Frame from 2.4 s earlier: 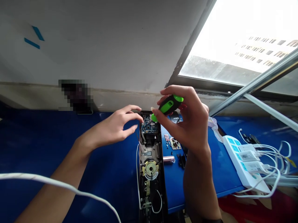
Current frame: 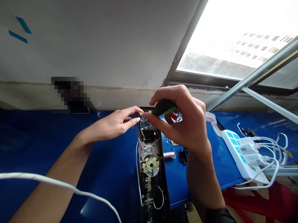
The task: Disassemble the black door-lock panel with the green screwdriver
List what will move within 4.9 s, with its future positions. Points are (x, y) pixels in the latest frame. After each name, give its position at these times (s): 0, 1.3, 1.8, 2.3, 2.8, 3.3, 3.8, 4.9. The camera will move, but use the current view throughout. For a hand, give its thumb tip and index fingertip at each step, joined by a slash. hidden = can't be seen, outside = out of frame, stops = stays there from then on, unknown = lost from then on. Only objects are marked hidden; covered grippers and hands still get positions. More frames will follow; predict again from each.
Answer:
green and black screwdriver: (162, 109) (168, 107) (171, 106) (170, 105) (170, 107) (171, 105) (169, 103) (209, 117)
left hand: (143, 121)/(145, 118) (144, 122)/(145, 117) (144, 122)/(146, 117) (144, 122)/(146, 117) (145, 121)/(146, 116) (145, 123)/(146, 117) (143, 120)/(144, 116) (164, 135)/(163, 136)
right hand: (151, 113)/(152, 106) (161, 111)/(159, 100) (164, 111)/(160, 94) (167, 111)/(162, 94) (162, 111)/(162, 101) (164, 109)/(163, 98) (161, 109)/(162, 85) (204, 121)/(200, 107)

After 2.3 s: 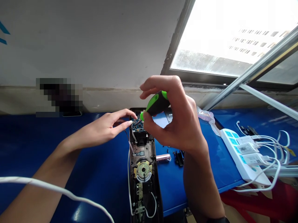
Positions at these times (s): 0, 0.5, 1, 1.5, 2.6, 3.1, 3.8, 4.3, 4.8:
green and black screwdriver: (155, 105) (156, 107) (156, 105) (154, 103) (202, 117) (203, 121) (203, 120) (200, 120) (194, 112)
left hand: (134, 123)/(138, 118) (135, 123)/(138, 117) (135, 124)/(138, 118) (133, 122)/(136, 117) (156, 137)/(156, 138) (165, 137)/(166, 142) (163, 142)/(166, 144) (165, 137)/(167, 141) (158, 131)/(158, 130)
right hand: (154, 112)/(142, 93) (148, 112)/(144, 101) (151, 110)/(144, 97) (147, 110)/(143, 83) (197, 121)/(192, 106) (199, 127)/(196, 117) (199, 127)/(197, 117) (195, 126)/(193, 116) (186, 119)/(182, 104)

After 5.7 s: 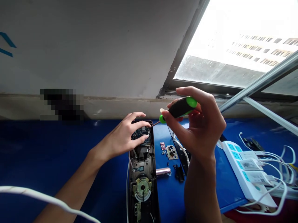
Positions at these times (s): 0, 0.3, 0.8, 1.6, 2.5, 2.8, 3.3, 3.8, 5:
green and black screwdriver: (177, 110) (175, 111) (173, 114) (178, 114) (175, 116) (174, 115) (176, 115) stops
right hand: (166, 114)/(176, 95) (164, 115)/(175, 95) (158, 115)/(170, 103) (165, 112)/(173, 103) (165, 118)/(167, 105) (165, 119)/(168, 104) (166, 118)/(171, 102) (164, 121)/(172, 101) (165, 122)/(173, 103)

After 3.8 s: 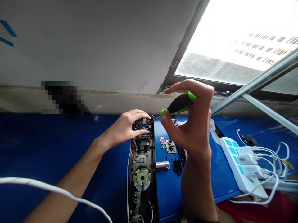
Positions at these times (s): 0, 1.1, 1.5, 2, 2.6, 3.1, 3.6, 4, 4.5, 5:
green and black screwdriver: (177, 105) (177, 105) (177, 105) (177, 106) (178, 106) (178, 105) (177, 105) (183, 104) (198, 104) (212, 107)
left hand: (149, 132)/(151, 119) (149, 132)/(151, 119) (149, 131)/(151, 119) (149, 131)/(151, 119) (149, 131)/(151, 119) (149, 131)/(151, 119) (150, 132)/(151, 119) (151, 130)/(151, 118) (148, 126)/(148, 124) (153, 131)/(154, 130)
right hand: (165, 112)/(173, 90) (165, 113)/(174, 93) (165, 113)/(173, 93) (165, 113)/(174, 94) (166, 111)/(173, 96) (165, 113)/(174, 92) (165, 112)/(173, 95) (171, 111)/(184, 95) (177, 115)/(209, 92) (197, 109)/(218, 101)

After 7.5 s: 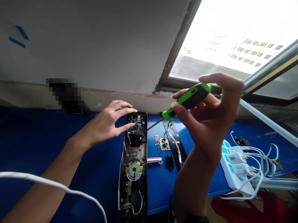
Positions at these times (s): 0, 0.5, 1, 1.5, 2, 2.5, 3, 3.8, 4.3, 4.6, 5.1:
green and black screwdriver: (185, 101) (138, 96) (135, 99) (141, 101) (139, 100) (144, 101) stops
right hand: (175, 107)/(196, 87) (135, 103)/(140, 77) (128, 103)/(130, 84) (134, 105)/(135, 92) (133, 109)/(132, 89) (137, 106)/(138, 91) (136, 108)/(136, 91) (138, 106)/(137, 94) (138, 108)/(137, 94) (139, 109)/(137, 96) (137, 109)/(136, 98)

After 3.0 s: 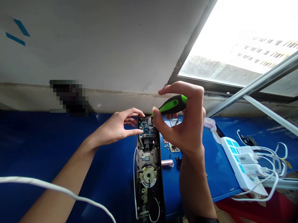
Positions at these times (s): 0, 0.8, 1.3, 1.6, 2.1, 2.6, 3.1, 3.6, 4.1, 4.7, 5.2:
green and black screwdriver: (169, 106) (169, 107) (169, 106) (168, 107) (168, 108) (170, 108) (169, 107) (187, 106) (207, 106) (213, 124) (215, 130)
left hand: (144, 133)/(145, 117) (144, 132)/(145, 117) (144, 132)/(145, 117) (144, 132)/(145, 117) (144, 132)/(145, 117) (144, 132)/(145, 117) (144, 132)/(145, 117) (145, 127)/(144, 119) (146, 122)/(146, 122) (165, 149)/(168, 148) (169, 143)/(170, 150)
right hand: (157, 113)/(163, 95) (159, 111)/(164, 98) (159, 112)/(164, 99) (159, 114)/(164, 100) (158, 114)/(163, 103) (160, 113)/(166, 103) (160, 112)/(165, 101) (176, 109)/(193, 97) (192, 109)/(213, 95) (206, 130)/(208, 117) (211, 135)/(209, 124)

